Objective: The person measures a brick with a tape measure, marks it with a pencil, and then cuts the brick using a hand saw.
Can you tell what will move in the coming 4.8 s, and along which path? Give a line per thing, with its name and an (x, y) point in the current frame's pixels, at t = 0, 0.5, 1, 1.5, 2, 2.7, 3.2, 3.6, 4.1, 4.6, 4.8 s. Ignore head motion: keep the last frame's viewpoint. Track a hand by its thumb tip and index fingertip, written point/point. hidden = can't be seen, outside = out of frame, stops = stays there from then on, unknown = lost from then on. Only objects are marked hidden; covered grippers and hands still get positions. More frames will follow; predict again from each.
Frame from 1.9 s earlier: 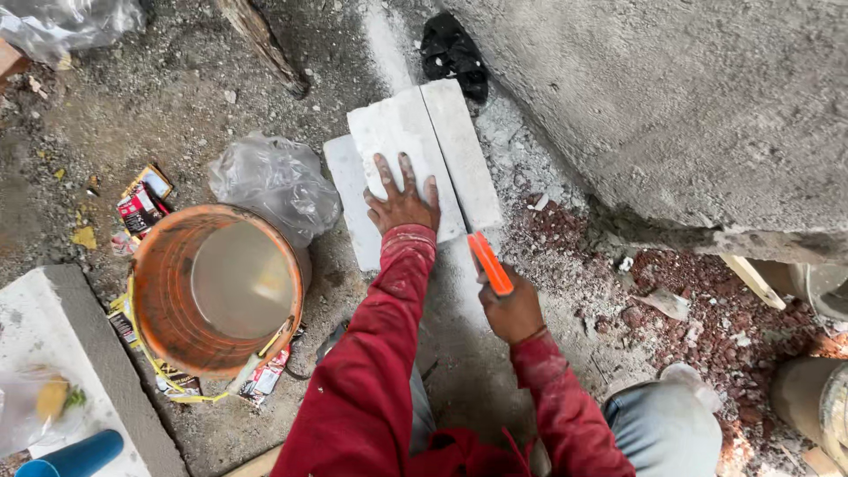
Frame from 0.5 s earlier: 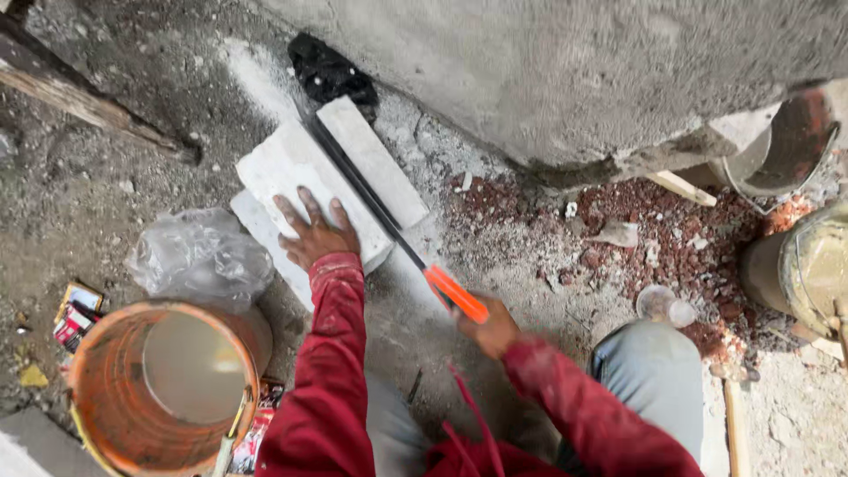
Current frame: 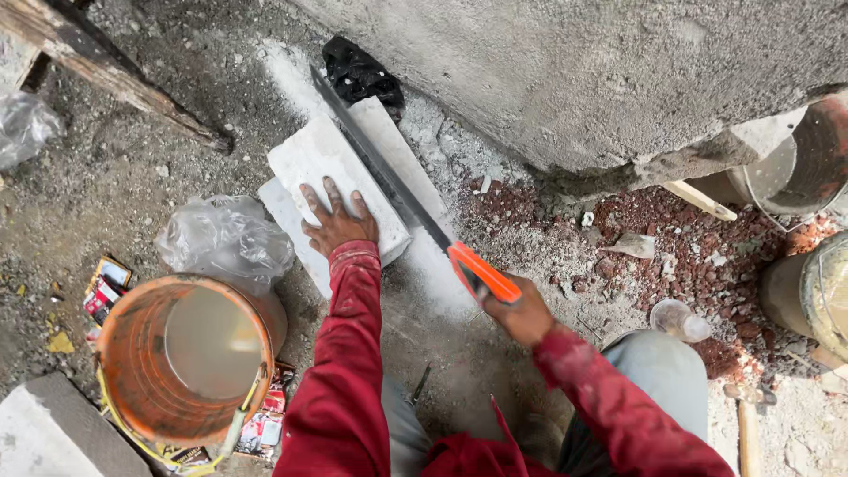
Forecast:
hand saw with orange handle: (417, 212) (490, 254) (373, 219) (371, 224) (399, 257) (420, 271) (425, 282) (415, 273) (408, 262) (414, 266) (401, 247)
white brick piece: (358, 182) (373, 168) (372, 186) (380, 186) (379, 176) (378, 175) (377, 174) (385, 187) (382, 172) (374, 171) (383, 178)
white brick piece: (321, 201) (339, 187) (340, 204) (350, 206) (348, 196) (346, 196) (346, 192) (356, 205) (351, 192) (344, 192) (352, 199)
left hand: (356, 194)/(327, 179) (343, 197)/(316, 191) (340, 213)/(320, 213) (350, 215)/(331, 214) (352, 206)/(331, 204) (346, 204)/(329, 205) (348, 204)/(330, 205) (355, 215)/(334, 213) (352, 203)/(331, 199) (345, 201)/(324, 201) (349, 208)/(326, 208)
right hand: (484, 298)/(488, 297) (562, 368)/(556, 358) (431, 306)/(427, 302) (431, 316)/(428, 309) (451, 354)/(445, 337) (473, 367)/(468, 359) (475, 377)/(470, 360) (460, 359)/(460, 348) (456, 345)/(452, 334) (464, 362)/(465, 354) (453, 341)/(457, 338)

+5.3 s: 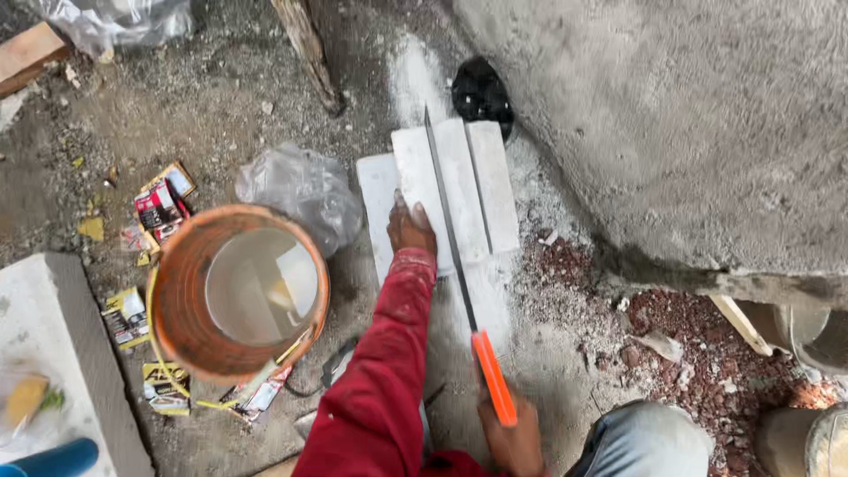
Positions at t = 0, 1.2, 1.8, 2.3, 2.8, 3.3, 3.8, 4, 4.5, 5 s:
hand saw with orange handle: (462, 281) (474, 289) (461, 230) (451, 225) (446, 227) (456, 253) (463, 255) (459, 232) (444, 214) (440, 220)
white brick piece: (461, 191) (457, 189) (473, 199) (459, 184) (449, 177) (453, 185) (463, 190) (467, 186) (457, 188) (447, 180)
left hand: (415, 201)/(395, 189) (424, 204)/(393, 193) (436, 207)/(405, 196) (424, 195)/(393, 184) (413, 194)/(382, 184) (417, 196)/(387, 185) (428, 200)/(398, 188) (434, 195)/(404, 183) (427, 203)/(396, 193) (417, 195)/(387, 184)
right hand: (483, 384)/(482, 380) (507, 397)/(509, 355) (495, 340)/(496, 299) (490, 350)/(491, 306) (487, 345)/(489, 306) (488, 362)/(492, 323) (496, 367)/(498, 334) (487, 345)/(488, 314) (479, 330)/(478, 293) (475, 330)/(479, 291)

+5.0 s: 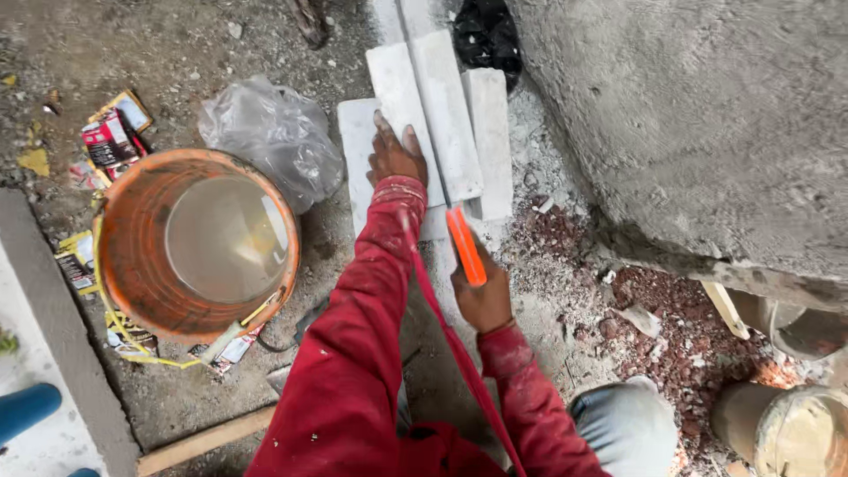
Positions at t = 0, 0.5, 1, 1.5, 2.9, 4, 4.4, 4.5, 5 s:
hand saw with orange handle: (437, 162) (464, 157) (446, 169) (443, 155) (466, 244) (463, 183) (471, 257) (465, 192) (458, 188)
white brick piece: (447, 115) (475, 97) (453, 104) (454, 106) (455, 112) (473, 112) (468, 96) (476, 106) (471, 115)
white brick piece: (404, 125) (430, 106) (410, 115) (409, 114) (412, 120) (430, 118) (422, 102) (431, 111) (427, 119)
left hand: (413, 130)/(379, 114) (435, 114)/(401, 96) (419, 126)/(385, 109) (417, 121)/(382, 102) (416, 132)/(382, 115) (430, 121)/(396, 100) (427, 112)/(393, 93) (433, 115)/(400, 95) (427, 127)/(394, 106)
right hand: (463, 282)/(471, 242) (488, 298)/(494, 254) (477, 312)/(483, 272) (463, 280)/(475, 237) (490, 343)/(492, 299) (482, 307)/(488, 273) (488, 360)/(494, 326) (484, 320)/(490, 284) (466, 305)/(475, 263)

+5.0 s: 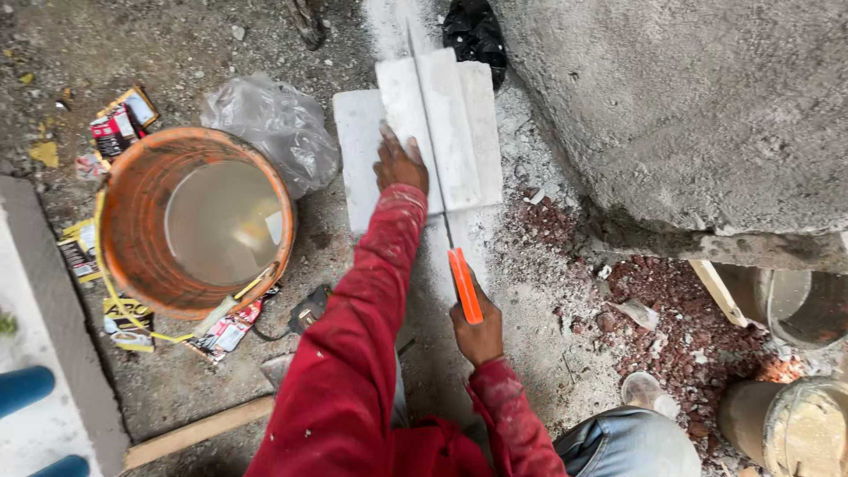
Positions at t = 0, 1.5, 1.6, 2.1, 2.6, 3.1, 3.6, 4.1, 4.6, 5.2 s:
hand saw with orange handle: (441, 196) (457, 251) (446, 204) (454, 205) (461, 225) (453, 241) (463, 243) (467, 274) (467, 290) (443, 179)
white brick piece: (449, 129) (445, 131) (451, 137) (460, 126) (467, 120) (452, 119) (455, 102) (458, 116) (460, 125) (466, 120)
white brick piece: (409, 135) (405, 146) (411, 154) (417, 142) (418, 136) (402, 134) (405, 117) (408, 127) (405, 131) (407, 120)
left hand: (410, 142)/(378, 126) (411, 152)/(379, 136) (414, 155)/(381, 139) (421, 145)/(388, 129) (421, 141)/(387, 124) (408, 142)/(373, 127) (412, 127)/(380, 115) (414, 135)/(380, 119) (410, 136)/(375, 121) (418, 125)/(377, 106)
right hand: (456, 306)/(463, 266) (485, 367)/(487, 335) (472, 305)/(475, 269) (478, 307)/(482, 277) (484, 338)/(487, 312) (483, 360)/(487, 334) (487, 364)/(493, 328) (491, 383)/(494, 360) (492, 392)/(497, 353) (460, 299)/(467, 260)

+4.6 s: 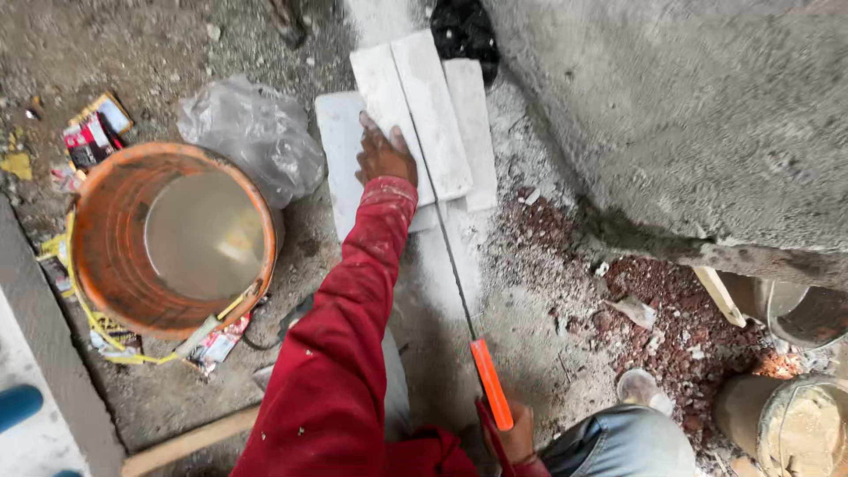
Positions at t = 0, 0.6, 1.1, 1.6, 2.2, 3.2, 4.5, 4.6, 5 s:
hand saw with orange handle: (458, 281) (429, 170) (447, 239) (446, 247) (428, 164) (441, 190) (656, 285) (655, 292) (615, 311)
white brick piece: (432, 115) (437, 112) (437, 115) (469, 112) (469, 112) (469, 112) (469, 112) (469, 112) (507, 77)
white brick piece: (391, 125) (394, 118) (397, 127) (400, 132) (398, 130) (393, 119) (392, 128) (404, 105) (444, 91)
left hand: (395, 129)/(361, 116) (403, 117)/(361, 101) (415, 136)/(381, 109) (409, 136)/(377, 109) (387, 129)/(359, 130) (399, 123)/(366, 116) (421, 129)/(387, 83) (417, 127)/(397, 72) (461, 169)/(514, 154)
right hand: (485, 381)/(489, 343) (450, 290)/(457, 251) (469, 347)/(473, 310) (471, 359)/(470, 342) (457, 283)/(462, 247) (469, 302)/(473, 266) (703, 438)/(706, 414) (690, 449)/(694, 433) (627, 446)/(630, 446)

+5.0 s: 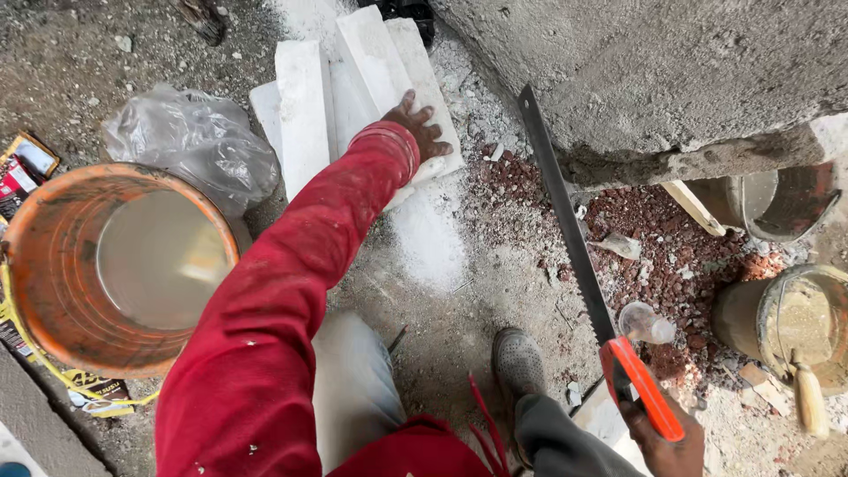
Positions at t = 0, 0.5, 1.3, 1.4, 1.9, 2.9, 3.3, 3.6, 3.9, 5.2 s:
hand saw with orange handle: (586, 278) (517, 198) (420, 219) (418, 196) (374, 185) (365, 156) (370, 165) (368, 170) (399, 172) (379, 149)
white brick piece: (382, 73) (437, 96) (363, 167) (355, 155) (355, 141) (369, 180) (373, 169) (374, 175) (367, 172) (316, 97)
left hand: (399, 177)/(447, 152) (382, 88)/(293, 19) (253, 97)/(207, 86) (242, 88)/(214, 88) (208, 97)/(200, 95) (233, 150)/(216, 136) (227, 150)/(217, 136) (222, 155)/(212, 140) (225, 157)/(218, 141) outside
right hand: (629, 409)/(633, 409) (573, 346)/(576, 351) (486, 312)/(476, 271) (485, 300)/(478, 259) (489, 313)/(484, 275) (452, 265)/(438, 208) (478, 284)/(462, 237) (472, 286)/(461, 246) (470, 280)/(458, 234) (460, 261)/(453, 240)

